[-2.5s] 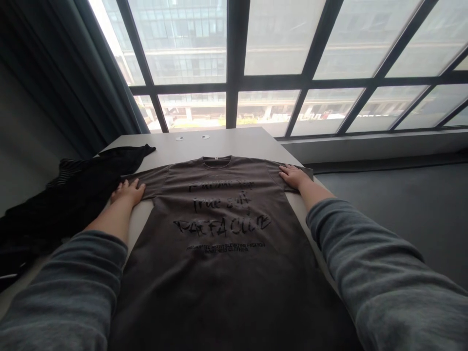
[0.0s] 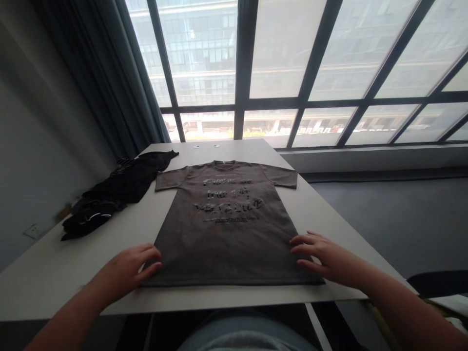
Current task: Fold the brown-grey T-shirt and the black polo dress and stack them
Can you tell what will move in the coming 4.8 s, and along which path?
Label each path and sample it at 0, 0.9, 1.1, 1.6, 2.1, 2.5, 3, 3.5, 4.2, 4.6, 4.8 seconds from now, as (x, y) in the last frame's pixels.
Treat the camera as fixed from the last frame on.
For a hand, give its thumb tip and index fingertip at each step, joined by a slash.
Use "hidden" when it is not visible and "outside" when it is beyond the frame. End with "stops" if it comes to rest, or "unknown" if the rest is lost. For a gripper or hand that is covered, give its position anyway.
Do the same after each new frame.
left hand: (160, 264)/(161, 265) (209, 195)/(205, 190) (204, 195)/(199, 189) (204, 195)/(200, 189) (234, 215)/(236, 205) (233, 215)/(235, 205) (272, 208)/(269, 200) (279, 214)/(276, 201) (272, 211)/(272, 200) (288, 237)/(284, 221) (293, 241)/(284, 236)
right hand: (296, 263)/(289, 257) (250, 191)/(254, 185) (253, 191)/(257, 185) (254, 192)/(255, 188) (262, 230)/(256, 215) (283, 281)/(270, 255) (295, 255)/(283, 250) (272, 195)/(264, 191) (275, 196)/(268, 191) stops

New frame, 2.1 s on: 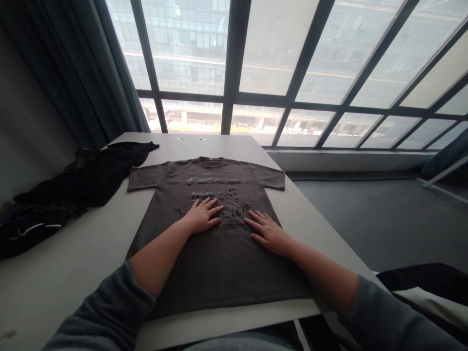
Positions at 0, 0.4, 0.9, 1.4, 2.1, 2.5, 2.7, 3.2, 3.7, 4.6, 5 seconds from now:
left hand: (221, 219)/(224, 207) (219, 219)/(222, 207) (261, 211)/(258, 201) (267, 217)/(264, 202) (261, 214)/(261, 202) (277, 243)/(272, 224) (284, 250)/(273, 241) (267, 219)/(262, 205) (269, 230)/(273, 220) (286, 246)/(279, 224) (301, 297)/(296, 263)
right hand: (250, 235)/(244, 219) (273, 293)/(259, 264) (287, 267)/(274, 261) (260, 197)/(252, 192) stops

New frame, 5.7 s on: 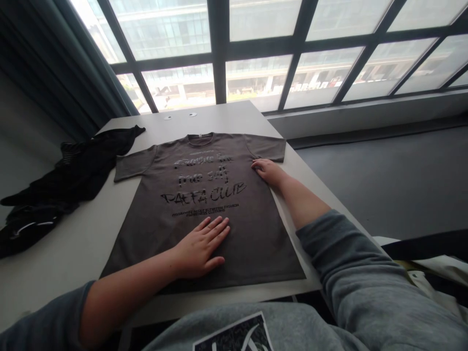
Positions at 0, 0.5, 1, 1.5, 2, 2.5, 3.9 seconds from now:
left hand: (224, 260)/(231, 229) (197, 229)/(201, 210) (176, 252)/(179, 228) (166, 247)/(173, 223) (163, 242)/(168, 224) (157, 239)/(153, 223) (159, 205)/(152, 195)
right hand: (256, 170)/(250, 168) (257, 170)/(250, 168) (257, 170)/(251, 169) (252, 167)/(245, 164) (223, 238)/(206, 230) (226, 238)/(208, 230) (228, 250)/(214, 252)

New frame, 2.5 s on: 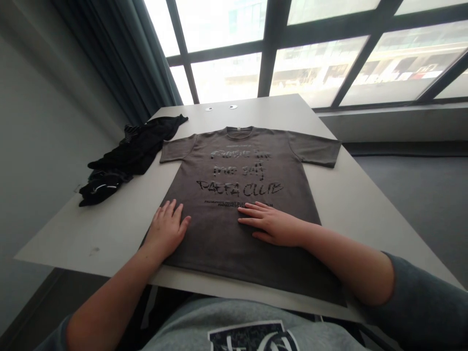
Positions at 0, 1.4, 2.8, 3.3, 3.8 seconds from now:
left hand: (189, 219)/(187, 204) (193, 189)/(188, 179) (208, 142)/(202, 139) (213, 136)/(208, 133) (223, 139)/(219, 135)
right hand: (254, 235)/(237, 222) (256, 247)/(241, 245) (256, 248)/(242, 241) (257, 247)/(241, 240) (255, 243)/(241, 240)

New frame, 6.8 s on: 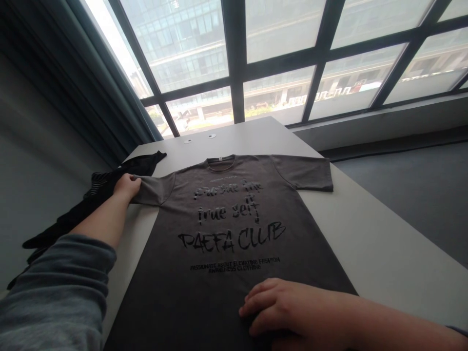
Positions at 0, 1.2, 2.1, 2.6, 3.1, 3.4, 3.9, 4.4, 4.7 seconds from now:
right hand: outside/(246, 343) outside/(249, 345) outside/(251, 348) (197, 200)/(195, 186) (196, 183)/(202, 173) (186, 193)/(188, 181) (188, 184)/(193, 174) (198, 173)/(204, 164) (233, 176)/(235, 166)

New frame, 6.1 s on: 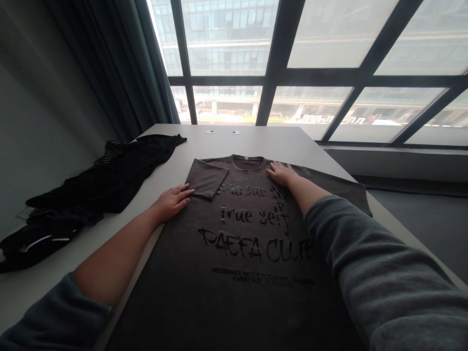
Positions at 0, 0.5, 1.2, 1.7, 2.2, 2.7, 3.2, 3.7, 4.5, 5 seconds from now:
left hand: (189, 199)/(193, 191) (189, 199)/(194, 191) (188, 199)/(192, 191) (188, 199)/(192, 191) (186, 196)/(189, 187) (183, 193)/(186, 187) (183, 193)/(186, 186) (209, 194)/(210, 184) (316, 211)/(315, 201) (319, 210)/(314, 199)
right hand: (266, 170)/(269, 163) (315, 183)/(319, 177) (350, 195)/(349, 190) (348, 186)/(347, 175) unknown

